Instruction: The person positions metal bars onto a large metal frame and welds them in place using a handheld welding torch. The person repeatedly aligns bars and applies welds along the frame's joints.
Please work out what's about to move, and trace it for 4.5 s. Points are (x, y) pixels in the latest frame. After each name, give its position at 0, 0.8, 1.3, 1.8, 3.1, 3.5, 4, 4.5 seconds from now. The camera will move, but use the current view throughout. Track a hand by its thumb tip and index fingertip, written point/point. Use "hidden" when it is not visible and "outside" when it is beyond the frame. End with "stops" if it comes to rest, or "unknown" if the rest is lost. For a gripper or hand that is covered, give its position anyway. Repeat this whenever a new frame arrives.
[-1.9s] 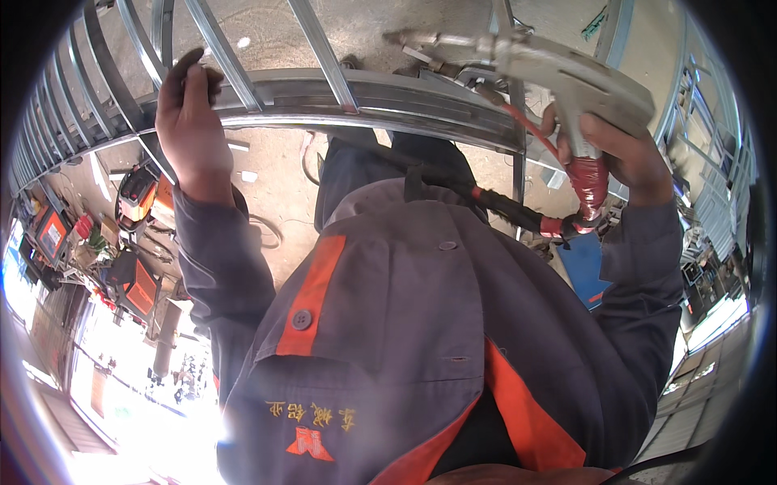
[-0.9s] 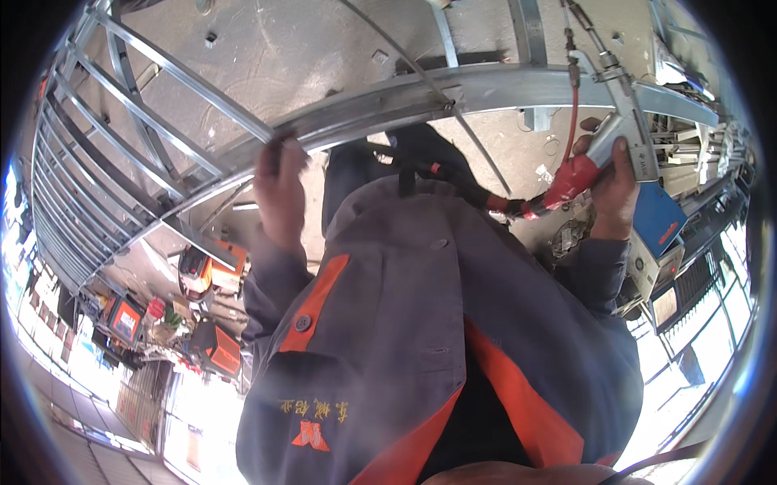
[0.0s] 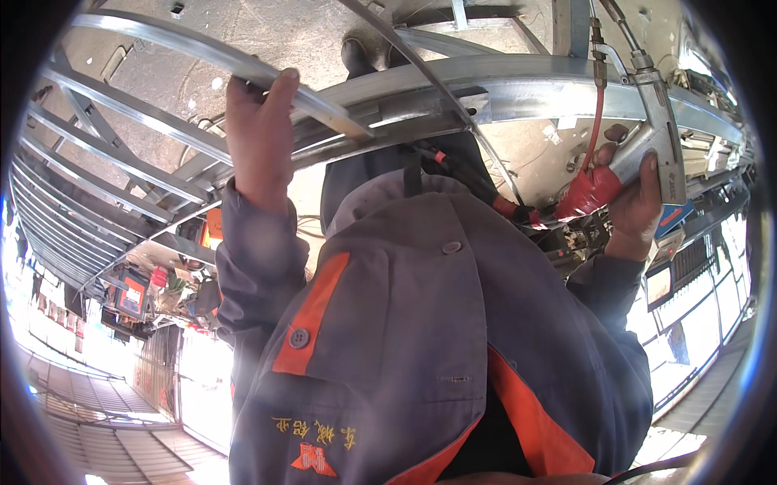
silver welding torch with red-taped handle and cable: (656, 127) (655, 123) (662, 142) hidden (518, 92) (487, 72) (485, 71) (493, 71)
square metal bar: (228, 58) (223, 76) (221, 63) (243, 50) (276, 57) (276, 65) stops
left hand: (291, 73)/(277, 71) (285, 84)/(260, 78) (291, 80)/(266, 72) (301, 68)/(276, 67) (303, 62)/(275, 53) (306, 64)/(275, 53) (299, 63)/(271, 54) (297, 70)/(260, 55)
right hand: (652, 156)/(631, 122) (650, 153)/(630, 121) (655, 176)/(633, 136) unknown

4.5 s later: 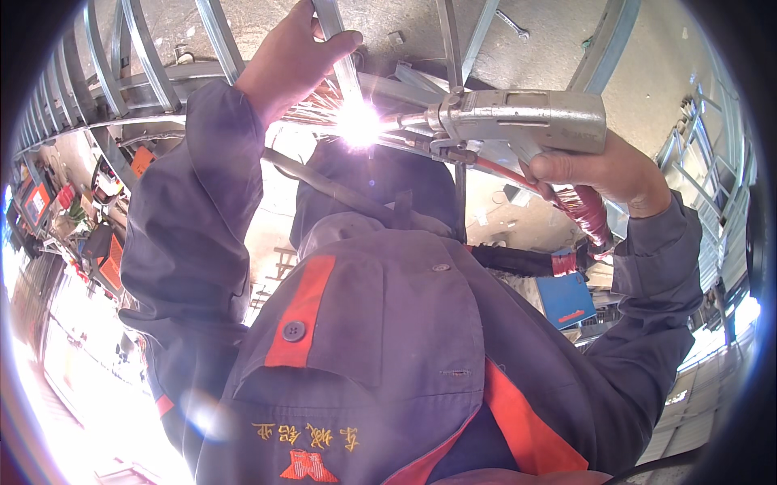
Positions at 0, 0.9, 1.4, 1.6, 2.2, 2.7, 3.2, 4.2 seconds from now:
silver welding torch with red-taped handle and cable: (524, 122) (539, 134) (539, 143) (537, 152) (582, 175) (599, 477) (435, 411) (654, 333)
left hand: (356, 36)/(327, 7) (357, 34)/(333, 16) (367, 28)/(338, 9) (359, 30)/(330, 5) (285, 188)/(282, 177) (352, 220)/(350, 200) (294, 258)/(290, 242) (373, 228)/(369, 224)
right hand: (532, 168)/(505, 132) (542, 179)/(517, 148) (540, 185)/(520, 152) (540, 186)/(519, 153) (576, 181)/(554, 154) (655, 296)/(646, 227) (529, 283)/(543, 242) (679, 300)/(674, 278)

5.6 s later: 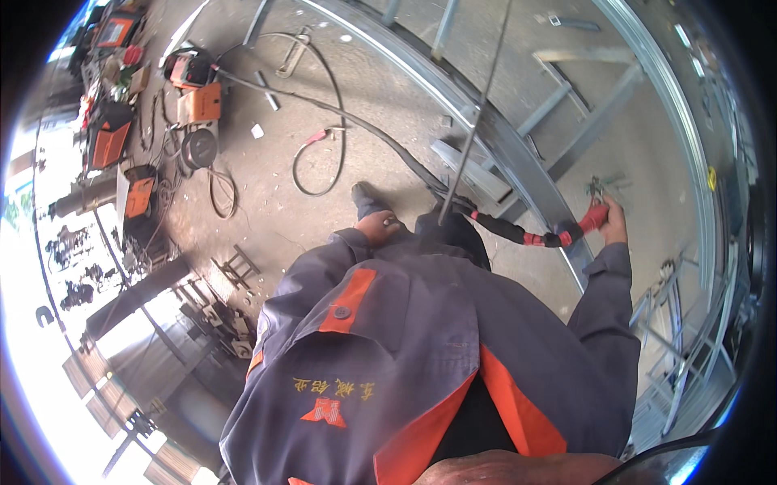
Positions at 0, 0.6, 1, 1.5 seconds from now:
silver welding torch with red-taped handle and cable: (599, 204) (577, 206) (577, 206) hidden
left hand: (398, 228)/(393, 216) (334, 225)/(333, 220) (288, 236)/(291, 235) (281, 222)/(277, 218)
right hand: (603, 194)/(598, 195) (588, 240)/(589, 240) (411, 243)/(415, 245) (314, 162)/(317, 166)

